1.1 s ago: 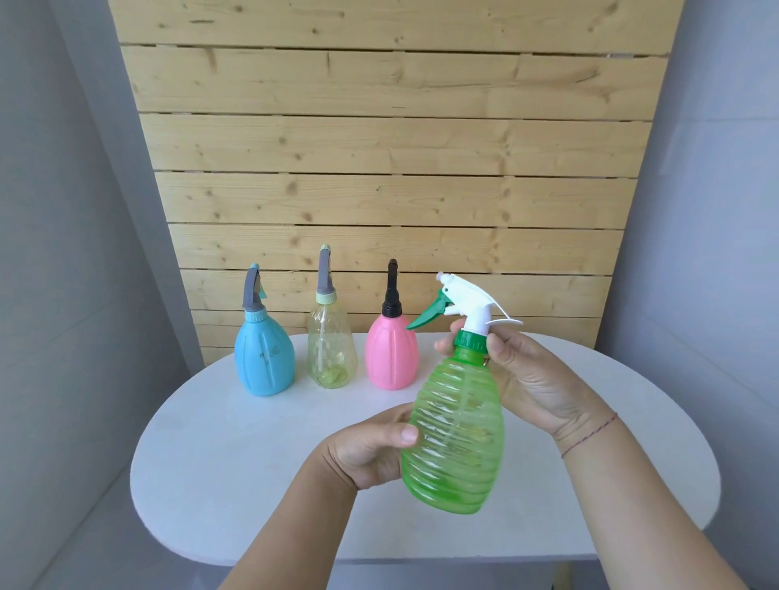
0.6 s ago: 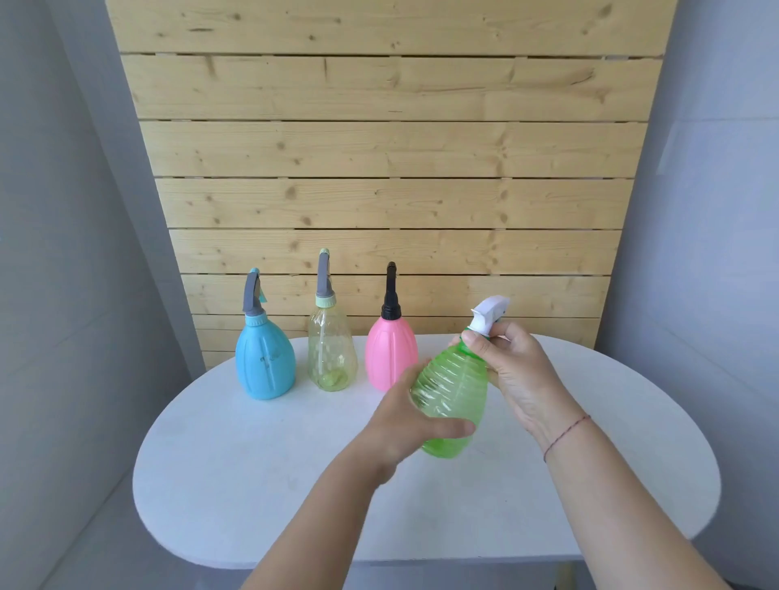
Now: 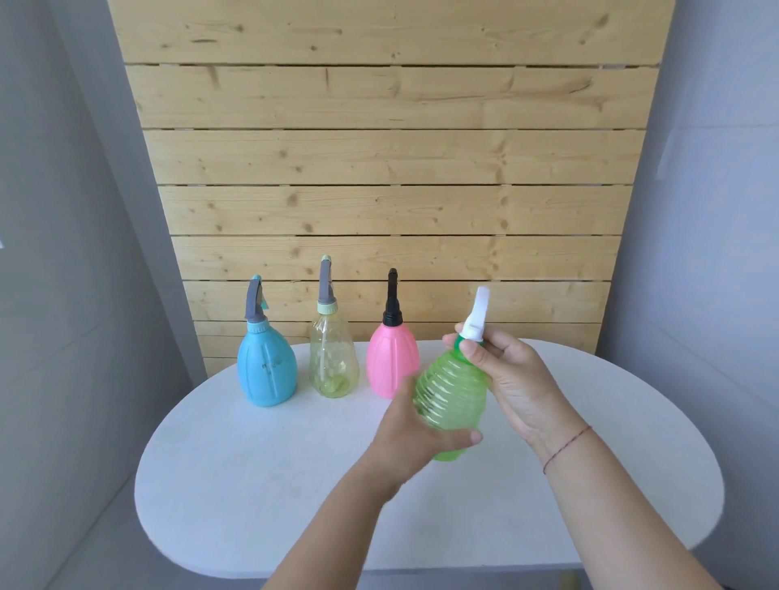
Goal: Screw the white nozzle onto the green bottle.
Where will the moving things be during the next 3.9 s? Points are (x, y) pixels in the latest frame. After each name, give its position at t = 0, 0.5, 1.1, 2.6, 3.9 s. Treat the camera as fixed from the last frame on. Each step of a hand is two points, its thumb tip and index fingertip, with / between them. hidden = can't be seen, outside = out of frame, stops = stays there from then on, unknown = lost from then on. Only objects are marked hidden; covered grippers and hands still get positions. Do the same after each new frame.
green ribbed bottle: (450, 401) (456, 418) (454, 410) (459, 405) (475, 351)
white spray nozzle with green trigger: (477, 316) (483, 319) (472, 321) (470, 315) (479, 301)
left hand: (483, 430)/(447, 371) (468, 433)/(474, 393) (477, 431)/(449, 385) (494, 427)/(455, 378) (501, 368)/(472, 350)
right hand: (461, 343)/(455, 330) (473, 346)/(459, 336) (454, 352)/(455, 340) (461, 339)/(445, 347) (493, 351)/(492, 339)

